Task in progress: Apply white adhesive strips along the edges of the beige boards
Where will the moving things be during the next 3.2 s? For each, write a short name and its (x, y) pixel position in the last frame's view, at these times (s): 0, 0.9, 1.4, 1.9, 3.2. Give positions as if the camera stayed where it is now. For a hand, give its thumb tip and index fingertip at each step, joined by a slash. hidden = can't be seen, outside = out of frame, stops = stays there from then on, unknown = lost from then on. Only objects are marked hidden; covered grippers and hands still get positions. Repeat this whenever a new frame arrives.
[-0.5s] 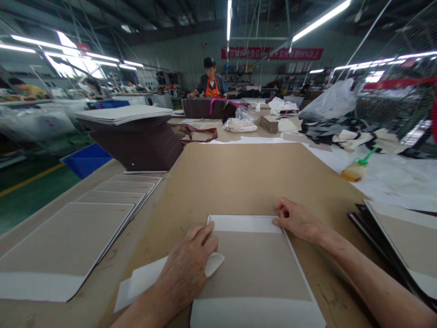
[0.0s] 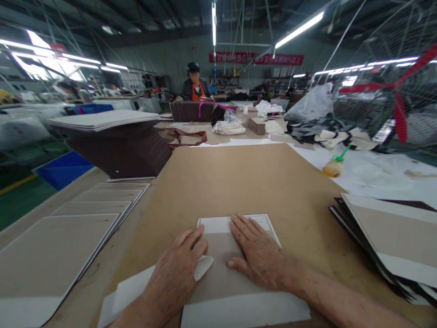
beige board with dark brown back: (239, 273) (241, 271) (235, 274) (233, 269) (267, 226)
bunch of white adhesive strips: (140, 287) (135, 293) (134, 294) (134, 294) hidden
white adhesive strip: (231, 224) (234, 225) (242, 227) (237, 226) hidden
left hand: (192, 260)/(204, 252) (182, 261)/(194, 246) (191, 261)/(203, 247) (187, 253)/(196, 244) unknown
right hand: (227, 264)/(230, 226) (262, 242)/(268, 218) (211, 249)/(209, 226) (200, 265)/(195, 234) (253, 259)/(257, 224)

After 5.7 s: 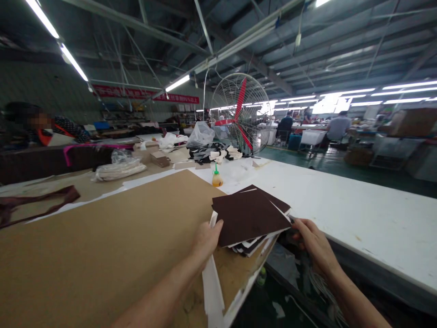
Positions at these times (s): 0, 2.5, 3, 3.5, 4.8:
beige board with dark brown back: (250, 216) hidden (214, 214) stops
bunch of white adhesive strips: (212, 273) hidden outside outside outside

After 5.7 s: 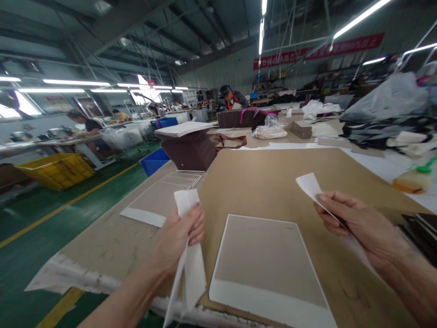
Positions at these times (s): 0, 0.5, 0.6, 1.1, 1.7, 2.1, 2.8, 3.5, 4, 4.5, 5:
bunch of white adhesive strips: (191, 246) (235, 250) (235, 251) (237, 252) (237, 251) (238, 250) (236, 251) (235, 254) (234, 254) (233, 251) (232, 247)
white adhesive strip: (331, 211) (267, 226) (260, 225) (254, 226) (254, 226) (254, 224) (259, 219) (260, 222) (260, 223) (258, 221) (261, 223)
left hand: (206, 206)/(198, 219) (227, 243)/(235, 242) (228, 244)/(234, 243) (230, 245)/(234, 244) (229, 246)/(232, 245) (226, 249)/(232, 243) (217, 245)/(232, 242) (214, 246)/(233, 240) (214, 246)/(233, 241) (215, 244)/(232, 242) (219, 244)/(232, 240)
right hand: (316, 197)/(321, 208) (254, 215)/(258, 221) (248, 214)/(252, 221) (244, 216)/(247, 222) (245, 217)/(247, 223) (245, 218)/(248, 220) (285, 218)/(289, 220) (290, 225)/(294, 223) (296, 229)/(297, 222) (249, 260)/(254, 222) (291, 258)/(303, 232)

